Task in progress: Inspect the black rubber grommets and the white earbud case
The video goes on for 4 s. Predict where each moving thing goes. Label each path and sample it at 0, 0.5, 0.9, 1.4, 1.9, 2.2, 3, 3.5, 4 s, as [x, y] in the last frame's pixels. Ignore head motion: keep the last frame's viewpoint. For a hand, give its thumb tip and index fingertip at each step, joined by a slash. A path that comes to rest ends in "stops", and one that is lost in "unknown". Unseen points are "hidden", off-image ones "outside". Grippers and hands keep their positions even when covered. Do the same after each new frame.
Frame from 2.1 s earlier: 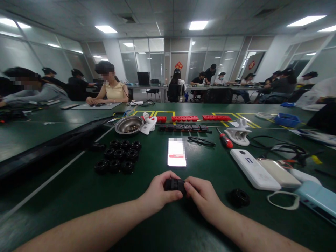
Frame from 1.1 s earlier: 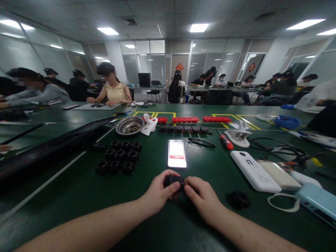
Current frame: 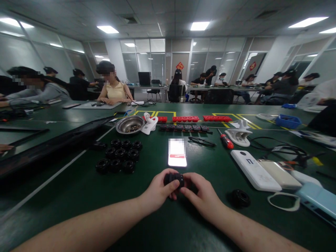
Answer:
right hand: [182, 188]/[181, 184] [182, 187]/[181, 184] [183, 184]/[185, 190] [184, 181]/[183, 186] [182, 185]/[185, 193] [181, 193]/[180, 179] [182, 186]/[184, 190] [182, 186]/[182, 188] [182, 187]/[183, 186]

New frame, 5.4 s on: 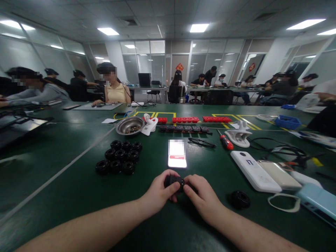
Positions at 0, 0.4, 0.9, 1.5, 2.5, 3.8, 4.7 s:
right hand: [183, 186]/[184, 190] [181, 190]/[181, 179] [182, 188]/[182, 182] [182, 184]/[184, 191] [182, 184]/[183, 190] [181, 191]/[180, 180] [181, 187]/[183, 190]

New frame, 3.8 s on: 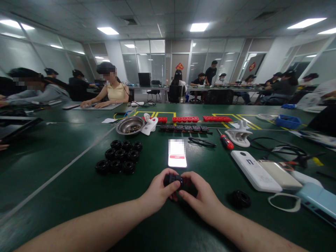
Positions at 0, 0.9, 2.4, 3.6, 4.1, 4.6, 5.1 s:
right hand: [181, 191]/[180, 180] [182, 187]/[184, 190] [183, 189]/[182, 189] [183, 187]/[183, 182] [182, 189]/[182, 182] [184, 187]/[182, 178] [184, 191]/[182, 175]

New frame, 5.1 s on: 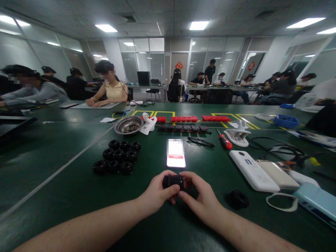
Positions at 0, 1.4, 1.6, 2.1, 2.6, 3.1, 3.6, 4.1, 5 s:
right hand: [182, 192]/[180, 176] [181, 184]/[186, 194] [181, 189]/[180, 186] [181, 188]/[182, 189] [182, 185]/[182, 189] stops

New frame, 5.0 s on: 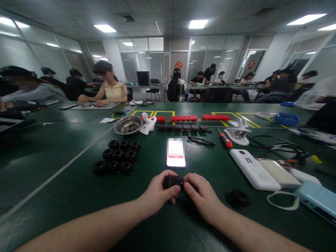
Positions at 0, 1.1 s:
left hand: [181, 187]/[178, 180] [183, 197]/[182, 173]
right hand: [181, 183]/[184, 190] [183, 187]/[178, 174]

